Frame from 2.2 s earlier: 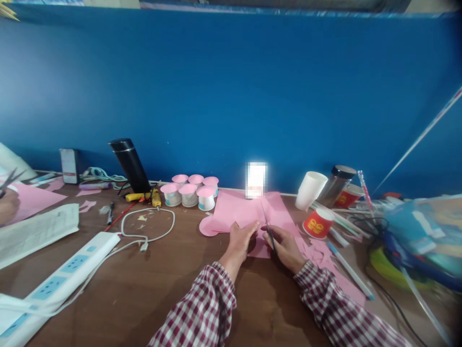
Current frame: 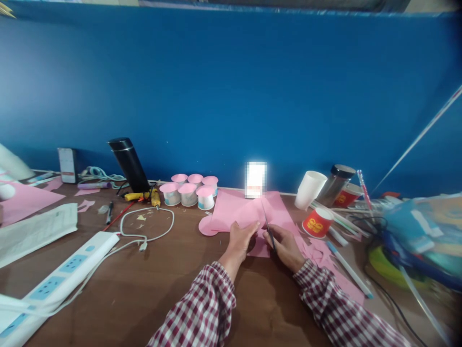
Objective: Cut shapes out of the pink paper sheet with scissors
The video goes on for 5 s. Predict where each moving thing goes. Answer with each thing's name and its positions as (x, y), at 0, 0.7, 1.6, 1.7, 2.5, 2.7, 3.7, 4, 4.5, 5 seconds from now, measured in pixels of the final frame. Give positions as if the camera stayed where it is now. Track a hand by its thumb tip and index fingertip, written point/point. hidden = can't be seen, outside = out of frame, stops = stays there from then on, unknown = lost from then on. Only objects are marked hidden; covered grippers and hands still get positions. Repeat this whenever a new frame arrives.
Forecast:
left hand: (260, 220)/(251, 226) (260, 220)/(250, 226) (259, 220)/(254, 226) (259, 220)/(254, 226) (259, 220)/(253, 226) (259, 219)/(253, 225) (259, 219)/(253, 225) (258, 219)/(248, 224) (249, 214)/(242, 219) (255, 217)/(246, 220)

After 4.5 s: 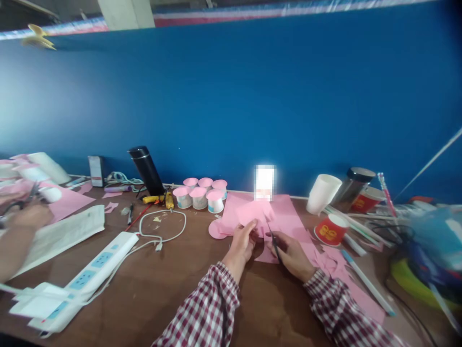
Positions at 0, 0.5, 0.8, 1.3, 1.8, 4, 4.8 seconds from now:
black-handled scissors: (273, 236) (274, 233) (276, 233) (276, 232) (277, 232) (281, 231) (285, 229)
left hand: (257, 219)/(250, 223) (263, 223)/(254, 224) (266, 224)/(259, 226) (267, 225)/(259, 229) (268, 226)/(261, 229) (272, 230)/(261, 230) (269, 227)/(258, 228)
right hand: (267, 242)/(264, 235) (269, 240)/(265, 233) (271, 238)/(266, 232) (270, 238)/(268, 233) (270, 238)/(268, 234) (273, 235)/(273, 239) (279, 231)/(275, 229)

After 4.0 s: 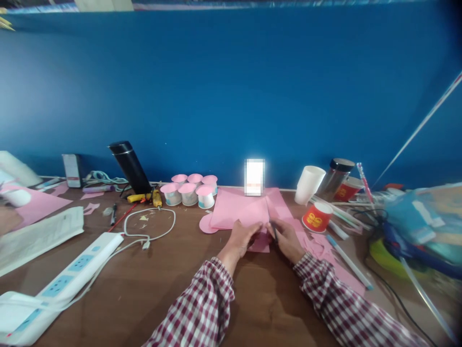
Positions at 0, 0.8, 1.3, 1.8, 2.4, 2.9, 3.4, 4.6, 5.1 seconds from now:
small pink paper piece: (252, 211) (249, 211) (245, 209) (244, 208) (242, 203) (242, 203) (241, 203) (245, 207) (244, 207)
left hand: (262, 221)/(252, 222) (260, 218)/(249, 220) (256, 215)/(251, 217) (253, 214)/(249, 217) (245, 210)/(243, 212) (245, 211)/(244, 211) (245, 210)/(243, 211) (252, 211)/(249, 216) unknown
right hand: (263, 224)/(263, 229) (269, 221)/(265, 219) stops

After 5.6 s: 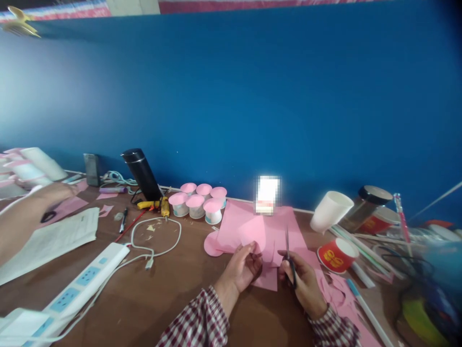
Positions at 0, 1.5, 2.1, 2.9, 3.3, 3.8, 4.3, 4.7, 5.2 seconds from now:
black-handled scissors: (289, 255) (281, 256) (287, 261) (286, 259) (283, 259) (282, 259) (281, 257) (278, 260) (275, 260)
small pink paper piece: (253, 233) (253, 235) (255, 235) (258, 240) (257, 242) (257, 241) (262, 239) (259, 240) (255, 237)
left hand: (255, 242)/(252, 244) (256, 247)/(252, 250) (257, 245)/(254, 247) (262, 249)/(258, 249) (262, 253)/(257, 251) (263, 253)/(258, 252) (266, 250)/(260, 248) (263, 248)/(255, 250) (260, 245)/(252, 248)
right hand: (283, 259)/(278, 252) (276, 264)/(272, 256) (279, 266)/(276, 256) (278, 264)/(275, 253) (275, 266)/(273, 254) (274, 266)/(272, 254) (273, 267)/(270, 254) (273, 269)/(268, 255) (270, 269)/(266, 257)

